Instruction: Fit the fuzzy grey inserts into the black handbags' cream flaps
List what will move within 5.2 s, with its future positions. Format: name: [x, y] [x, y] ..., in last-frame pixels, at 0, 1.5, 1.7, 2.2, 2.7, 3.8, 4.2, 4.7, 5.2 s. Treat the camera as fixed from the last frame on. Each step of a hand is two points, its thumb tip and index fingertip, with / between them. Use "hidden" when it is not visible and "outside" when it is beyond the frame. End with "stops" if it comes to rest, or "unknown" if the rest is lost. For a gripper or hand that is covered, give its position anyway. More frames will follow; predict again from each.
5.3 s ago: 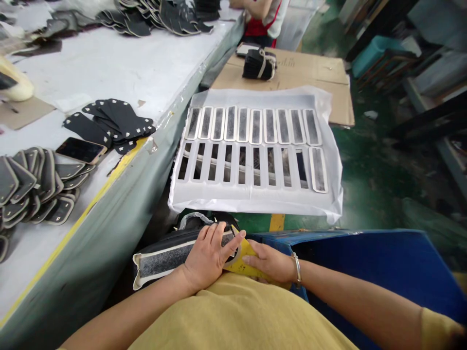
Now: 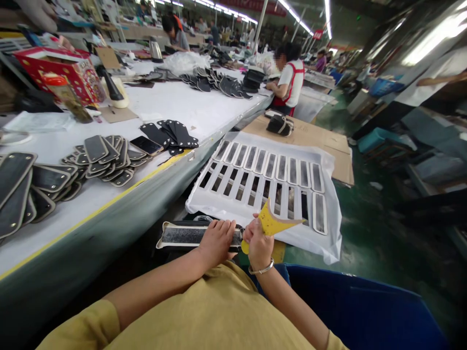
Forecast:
black handbag with cream-edged grey panel: [199, 237] [197, 238] [198, 237] [197, 240] [201, 236] [198, 235] [199, 232] [198, 226] [206, 229]
yellow forked plastic tool: [266, 227] [251, 230] [272, 237] [261, 231] [263, 234] [187, 213] [173, 207] stops
left hand: [235, 251]/[237, 223] [233, 246]/[235, 223] [234, 252]/[235, 223] [235, 255]/[235, 223] [238, 252]/[236, 225] [143, 221]/[172, 220] [140, 222]/[172, 219] [136, 227]/[171, 220] [147, 231]/[170, 227]
right hand: [257, 216]/[255, 214] [246, 220]/[247, 218] [266, 225]/[264, 224] [256, 220]/[255, 218] [253, 225]/[252, 231] [172, 209]/[185, 211] [153, 212]/[167, 211] [150, 217]/[163, 213] [151, 215]/[164, 212]

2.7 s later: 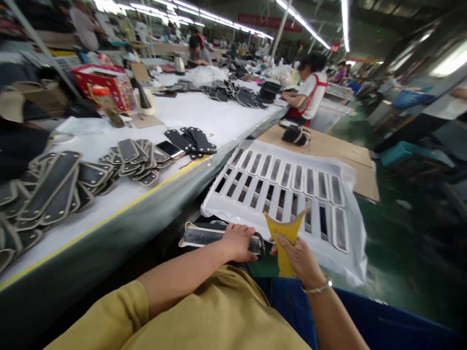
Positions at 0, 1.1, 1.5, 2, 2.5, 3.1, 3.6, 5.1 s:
black handbag with cream-edged grey panel: [220, 239] [219, 238] [220, 235] [220, 229] [225, 233] [222, 229] hidden [221, 237]
yellow forked plastic tool: [286, 243] [208, 215] [195, 209] [190, 209] [192, 209] [190, 209] [193, 211] [206, 264]
left hand: [258, 259]/[255, 232] [169, 220]/[193, 221] [165, 220]/[193, 221] [162, 224]/[192, 221] [170, 230]/[190, 228] [168, 224]/[190, 221] unknown
right hand: [276, 233]/[273, 239] [195, 210]/[206, 214] [178, 212]/[189, 212] [175, 216]/[185, 214] [176, 215]/[186, 213] [174, 218]/[184, 215] [177, 218]/[187, 217] [194, 257]/[199, 254]

